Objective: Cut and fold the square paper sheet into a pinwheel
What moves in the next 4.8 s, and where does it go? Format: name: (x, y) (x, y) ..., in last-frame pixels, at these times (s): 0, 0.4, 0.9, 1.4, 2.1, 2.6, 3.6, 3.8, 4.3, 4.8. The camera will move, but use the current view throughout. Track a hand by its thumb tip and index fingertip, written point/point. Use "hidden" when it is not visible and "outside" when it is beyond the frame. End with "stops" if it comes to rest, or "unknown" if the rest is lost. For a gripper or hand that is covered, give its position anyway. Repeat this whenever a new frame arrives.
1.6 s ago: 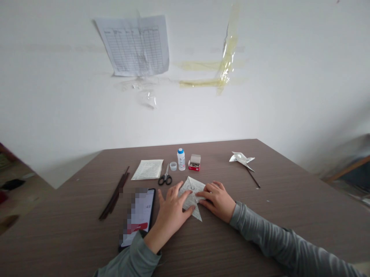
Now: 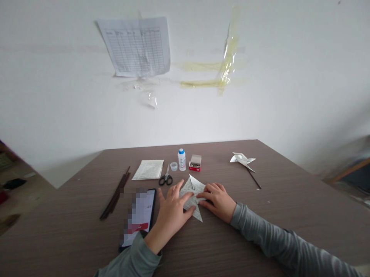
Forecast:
left hand: (188, 206)/(193, 196) (189, 206)/(194, 199) (189, 207)/(197, 198) (189, 207)/(197, 198) (190, 207)/(194, 193) (189, 206)/(190, 191) (181, 206)/(192, 190) (180, 203)/(190, 188) stops
right hand: (198, 201)/(194, 199) (199, 199)/(195, 200) (200, 198)/(196, 201) (200, 200)/(197, 200) (201, 200)/(198, 201) (201, 200)/(198, 201) (206, 194)/(196, 193) (206, 198)/(196, 197) (205, 201)/(197, 199) (201, 204)/(192, 203)

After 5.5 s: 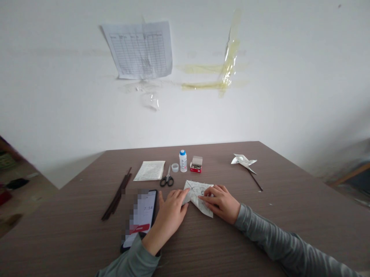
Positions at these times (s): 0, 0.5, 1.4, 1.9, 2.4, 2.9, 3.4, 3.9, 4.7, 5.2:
white glue bottle with blue top: (183, 162) (183, 162) (183, 162) (185, 160) (208, 164) (213, 174) (214, 172) (213, 174) (205, 179) (206, 178)
left hand: (180, 202)/(189, 190) (177, 202)/(187, 189) (173, 204)/(181, 197) (171, 203)/(180, 197) (174, 203)/(181, 197) (176, 202)/(183, 197) (177, 202)/(186, 197) (175, 201)/(188, 194) (181, 199)/(190, 198) (192, 201)/(194, 197)
right hand: (202, 204)/(192, 202) (205, 189)/(197, 188) (189, 171)/(175, 166) (190, 168)/(179, 163) (210, 169)/(201, 163) (214, 176)/(208, 169) (211, 174)/(210, 168) (205, 178)/(208, 177) (198, 185)/(201, 183) (199, 183)/(203, 181)

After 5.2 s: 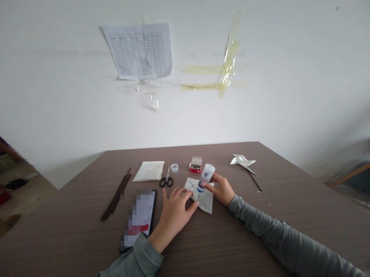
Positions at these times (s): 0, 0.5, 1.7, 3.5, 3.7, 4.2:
white glue bottle with blue top: (205, 178) (206, 178) (201, 181) (212, 174) (213, 172) (215, 169)
right hand: (198, 183)/(202, 182) (198, 183)/(202, 182) (195, 188)/(200, 187) (205, 178)/(205, 169) unknown

